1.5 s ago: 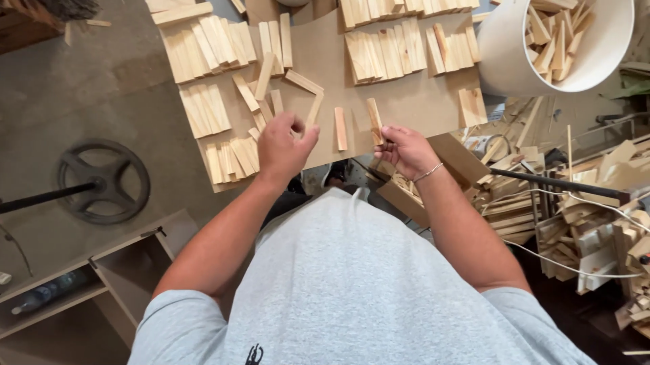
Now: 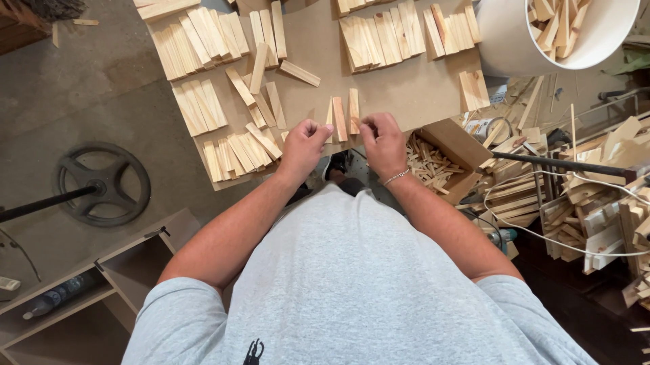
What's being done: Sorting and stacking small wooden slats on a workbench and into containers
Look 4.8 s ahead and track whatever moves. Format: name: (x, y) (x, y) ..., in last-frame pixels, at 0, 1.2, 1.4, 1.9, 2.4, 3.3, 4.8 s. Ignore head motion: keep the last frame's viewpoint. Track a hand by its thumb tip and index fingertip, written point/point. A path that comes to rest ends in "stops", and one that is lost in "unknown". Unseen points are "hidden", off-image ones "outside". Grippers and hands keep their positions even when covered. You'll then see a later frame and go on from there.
pale wooden slat: (329, 118) (333, 114) (333, 114) (336, 112) (345, 116) (360, 123) (351, 112)
knotty wooden slat: (353, 111) (348, 117) (349, 118) (352, 113) (400, 79) hidden hidden
pale wooden slat: (300, 73) (300, 73) (300, 73) (300, 73) (300, 73) (300, 73) (332, 116)
left hand: (330, 128)/(324, 138) (334, 123)/(327, 133) (334, 123)/(327, 133) (337, 124)/(330, 133) (328, 124)/(320, 129) (342, 132)/(344, 133) (332, 135)/(329, 120)
right hand: (360, 125)/(362, 121) (351, 133)/(354, 122) (349, 138)/(354, 118) (352, 141)/(351, 118) (409, 98)/(413, 81) (360, 125)/(360, 128) (354, 130)/(358, 113)

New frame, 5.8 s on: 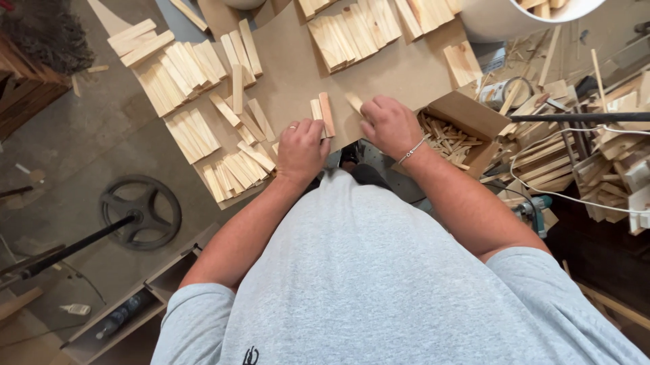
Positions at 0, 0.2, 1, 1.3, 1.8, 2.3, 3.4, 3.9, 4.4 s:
pale wooden slat: (356, 104) (406, 65) hidden hidden hidden hidden hidden hidden hidden
pale wooden slat: (317, 116) (314, 115) (349, 126) (411, 98) (451, 70) (455, 68) (451, 74) (451, 74) hidden
left hand: (329, 143)/(323, 130) (316, 142)/(312, 135) (339, 150)/(343, 131) (403, 117)/(406, 107) (464, 97)/(466, 76) (470, 89)/(473, 69) (401, 150)/(395, 148) (240, 140)/(235, 142) (199, 148)/(195, 149)
right hand: (364, 124)/(367, 114) (412, 94)/(412, 82) (376, 160)/(378, 149) (463, 97)/(470, 88) (480, 77)/(483, 61) (485, 76)/(487, 62) (515, 98)/(511, 90) (375, 124)/(371, 110) (228, 80)/(219, 83)

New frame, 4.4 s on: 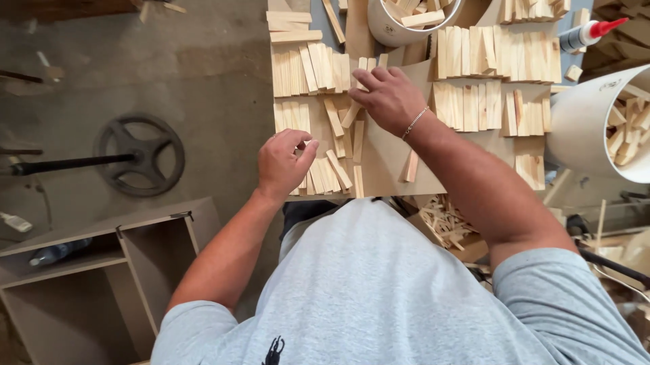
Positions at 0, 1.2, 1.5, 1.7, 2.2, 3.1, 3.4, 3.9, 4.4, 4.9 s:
pinkish wooden slat: (411, 165) (419, 160) (418, 161) (419, 163) (425, 166) (425, 166) (422, 161) (423, 163) (414, 168) (414, 168)
pale wooden slat: (351, 114) (426, 163) (425, 165) (428, 166) (432, 165) (432, 165) (433, 162) (436, 162) (555, 151) hidden
tan wooden slat: (357, 141) (357, 141) (357, 141) (357, 141) (356, 130) (389, 152) (402, 155) (407, 158) (391, 149) hidden
left hand: (316, 142)/(311, 140) (420, 186)/(422, 176) (423, 188)/(426, 173) (426, 185)/(425, 174) (377, 137)/(365, 128) (404, 181)/(405, 163) (413, 187)/(417, 172) (423, 185)/(418, 184) (407, 178)/(398, 174) outside/(630, 150)
right hand: (365, 96)/(357, 94) (431, 172)/(435, 170) (435, 173)/(433, 168) (434, 175)/(431, 171) (435, 176)/(445, 165) (430, 177)/(439, 161) (429, 180)/(436, 161) (435, 188)/(434, 170) (552, 174)/(550, 168) (504, 193)/(506, 190)

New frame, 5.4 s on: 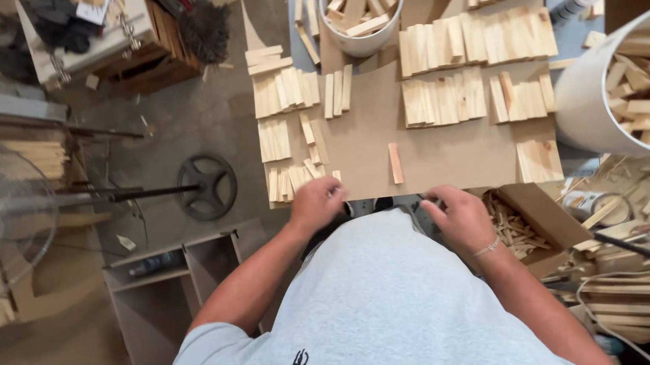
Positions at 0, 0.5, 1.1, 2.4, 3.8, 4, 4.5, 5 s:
pale wooden slat: (307, 129) (306, 128) (345, 146) (356, 148) (356, 148) (356, 148) (350, 135) (349, 72)
tan wooden slat: (319, 141) (319, 141) (319, 141) (350, 148) (348, 148) (348, 148) (345, 136) (343, 74)
left hand: (346, 190)/(343, 187) (311, 146)/(300, 141) (298, 152)/(290, 152) (344, 167)/(344, 153) (257, 172)/(252, 165) (268, 170)/(262, 163) (274, 140)/(271, 132) (312, 124)/(305, 107)
right hand: (423, 204)/(425, 197) (323, 133)/(309, 128) (358, 152)/(364, 148) (368, 157)/(370, 148) (379, 166)/(381, 155) (366, 170)/(368, 156) (345, 152)/(360, 144) (344, 85)/(358, 83)

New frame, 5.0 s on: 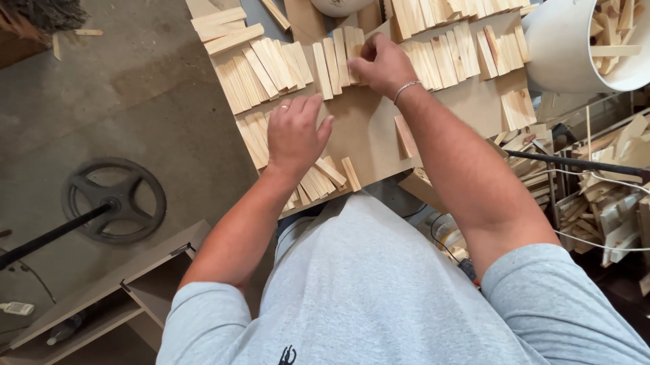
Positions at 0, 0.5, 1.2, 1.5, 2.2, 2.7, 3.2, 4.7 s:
left hand: (330, 118)/(320, 98) (337, 113)/(332, 96) (339, 101)/(337, 81) (338, 94)/(341, 78) (338, 97)/(339, 79) (338, 98)/(337, 79) (337, 96)/(338, 79) (255, 171)/(254, 169)
right hand: (352, 63)/(367, 59) (356, 68)/(357, 51) (365, 69)/(363, 54) (347, 91)/(361, 66) (436, 26)/(445, 18) (435, 11)/(447, 8) (457, 35)/(443, 36) (356, 195)/(355, 177)

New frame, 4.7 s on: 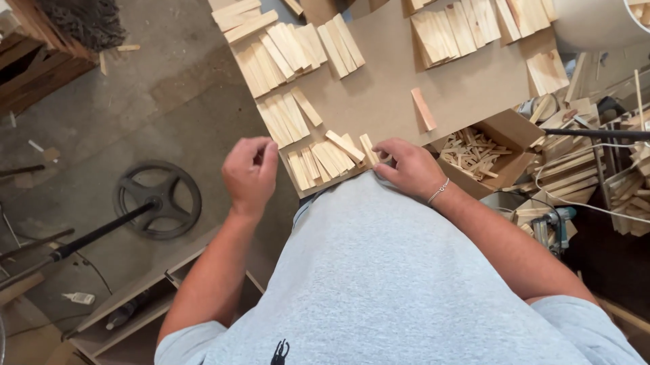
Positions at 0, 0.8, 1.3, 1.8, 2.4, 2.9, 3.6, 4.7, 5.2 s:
left hand: (276, 144)/(275, 143) (298, 179)/(293, 172) (271, 148)/(269, 143) (279, 133)/(259, 125) (314, 119)/(279, 115) (365, 119)/(347, 100) (501, 191)/(503, 188) (483, 147)/(489, 132) (467, 140)/(464, 132)
right hand: (375, 167)/(374, 150) (350, 167)/(351, 153) (372, 157)/(372, 145) (440, 160)/(438, 153) (503, 164)/(498, 158) (527, 199)/(524, 197) (474, 280)/(469, 280) (487, 158)/(493, 154) (472, 147)/(477, 145)

